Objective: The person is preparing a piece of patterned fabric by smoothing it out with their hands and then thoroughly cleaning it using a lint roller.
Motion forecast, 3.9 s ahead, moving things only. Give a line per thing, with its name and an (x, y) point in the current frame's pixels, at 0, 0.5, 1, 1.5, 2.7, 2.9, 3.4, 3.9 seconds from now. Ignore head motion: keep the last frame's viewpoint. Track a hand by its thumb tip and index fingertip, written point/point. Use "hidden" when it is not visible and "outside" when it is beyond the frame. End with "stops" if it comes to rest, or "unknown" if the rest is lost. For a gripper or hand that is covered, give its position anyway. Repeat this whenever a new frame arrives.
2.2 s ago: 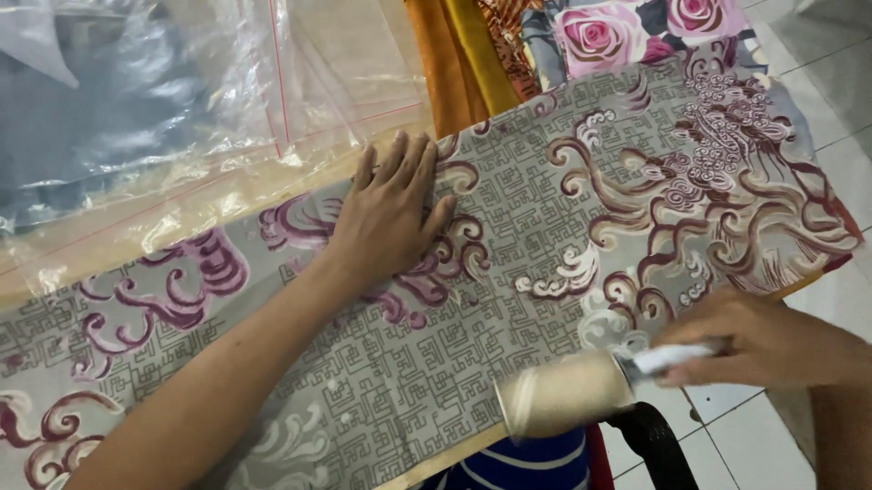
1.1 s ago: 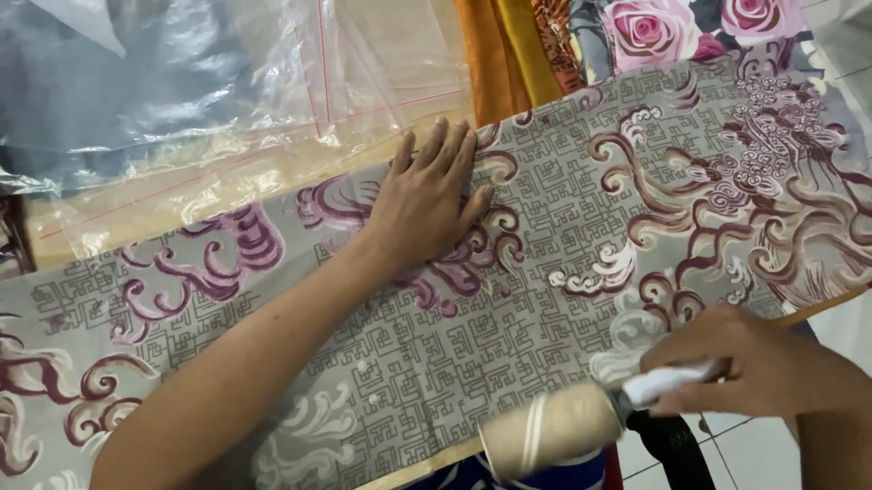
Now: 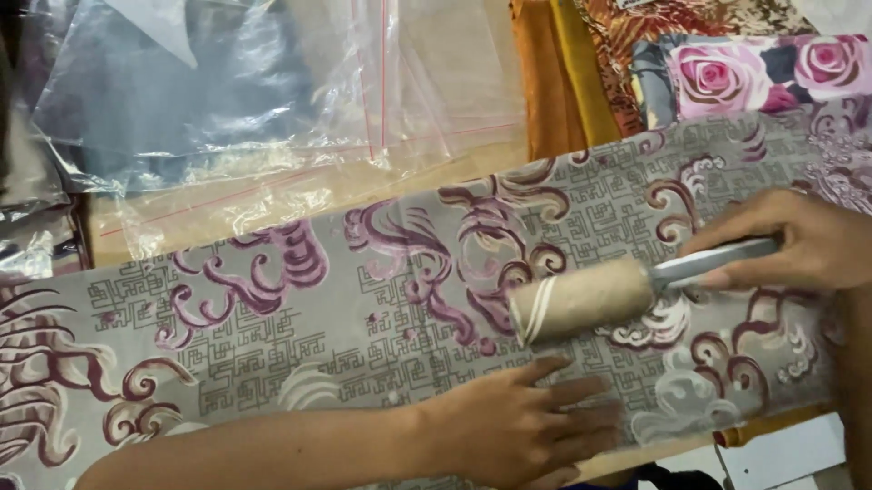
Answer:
lint roller with white handle: (608, 291) (569, 212) (583, 239) (590, 277) (579, 175) (582, 180) (577, 242) (597, 353)
left hand: (583, 477)/(616, 437) (549, 481)/(619, 452) (554, 476)/(618, 450) (555, 474)/(620, 448) (520, 274)/(523, 257) (477, 252)/(478, 195) (459, 240)/(472, 188) (458, 238)/(472, 188)
right hand: (707, 284)/(674, 268) (648, 211)/(635, 211) (668, 231)/(652, 223) (672, 249)/(649, 239) (661, 182)/(660, 177) (661, 181)/(655, 192) (654, 237)/(647, 246) (670, 312)/(655, 316)

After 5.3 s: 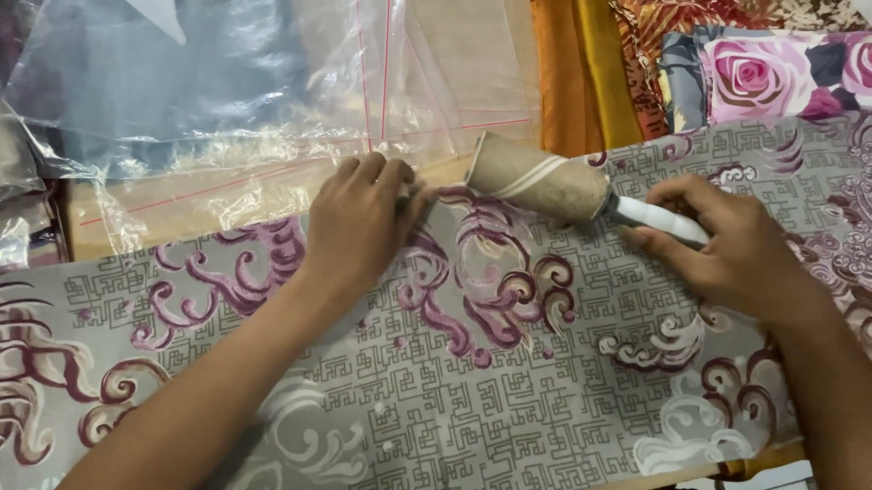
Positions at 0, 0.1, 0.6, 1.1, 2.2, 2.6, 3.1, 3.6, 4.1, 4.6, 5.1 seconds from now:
lint roller with white handle: (563, 189) (556, 185) (535, 194) (506, 295) (505, 285) (526, 325) (555, 240) outside (578, 267) outside (572, 322)
left hand: (433, 192)/(407, 184) (431, 189)/(396, 190) (432, 197)/(378, 201) (423, 186)/(379, 201) (423, 185)/(380, 199) (423, 183)/(379, 203) (422, 180)/(380, 204) (423, 180)/(381, 206) (424, 180)/(383, 199) stops
right hand: (635, 248)/(641, 216) (623, 244)/(636, 207) (598, 244)/(607, 209) (583, 337)/(578, 317) (581, 328)/(583, 311) (616, 362)/(621, 329) (617, 295)/(631, 264) outside/(557, 480) (642, 340)/(650, 309) outside (644, 382)/(655, 372)

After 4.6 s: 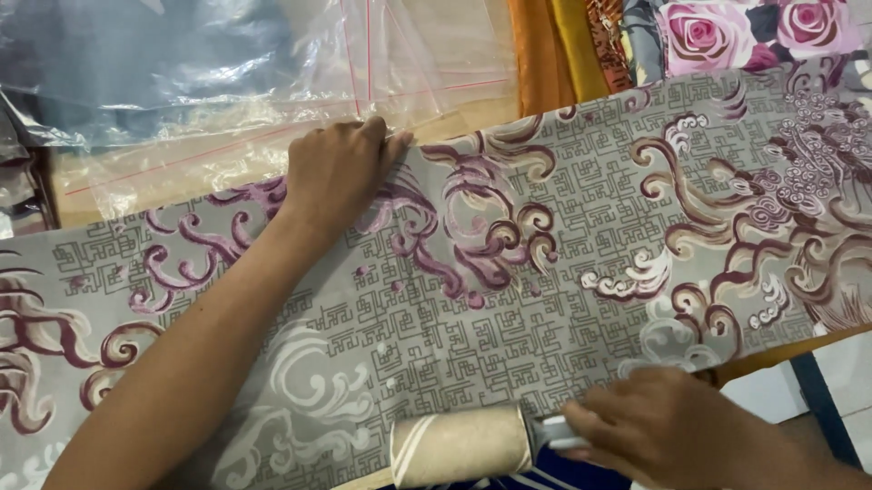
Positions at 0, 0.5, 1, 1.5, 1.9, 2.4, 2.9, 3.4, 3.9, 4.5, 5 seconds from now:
lint roller with white handle: (488, 441) (556, 267) (545, 402) (544, 352) (572, 321) (567, 415) (609, 277) (631, 366) (573, 444) (530, 359) (480, 291)
left hand: (409, 139)/(369, 164) (409, 137)/(366, 160) (409, 135)/(366, 159) (409, 135)/(366, 157) (406, 134)/(366, 159) (405, 133)/(365, 163) (405, 130)/(365, 160) (404, 128)/(364, 156) (408, 130)/(367, 158) (369, 287)/(359, 246) (349, 285)/(353, 214)
right hand: (578, 449)/(572, 413) (624, 312)/(633, 304) (626, 408)/(613, 379) (614, 388)/(612, 366) (651, 368)/(650, 334) (632, 440)/(633, 408) (669, 339)/(671, 310) (698, 411)/(678, 389) (645, 449)/(639, 438) (588, 331)/(611, 314) (545, 255)/(536, 259)

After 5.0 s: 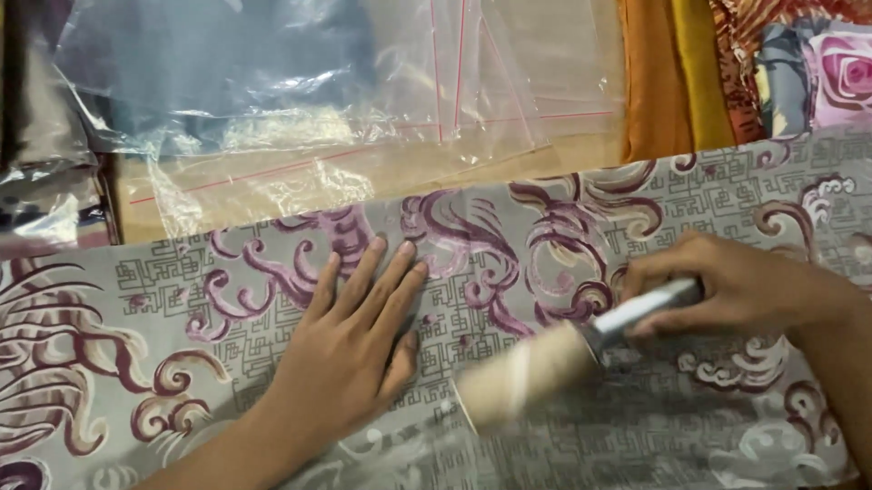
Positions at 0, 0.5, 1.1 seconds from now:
lint roller with white handle: (553, 359) (538, 181) (525, 211)
left hand: (412, 342)/(426, 267) (468, 423)/(472, 354) outside/(521, 451)
right hand: (637, 335)/(623, 333) (637, 225)/(624, 224) (613, 254)/(607, 218)

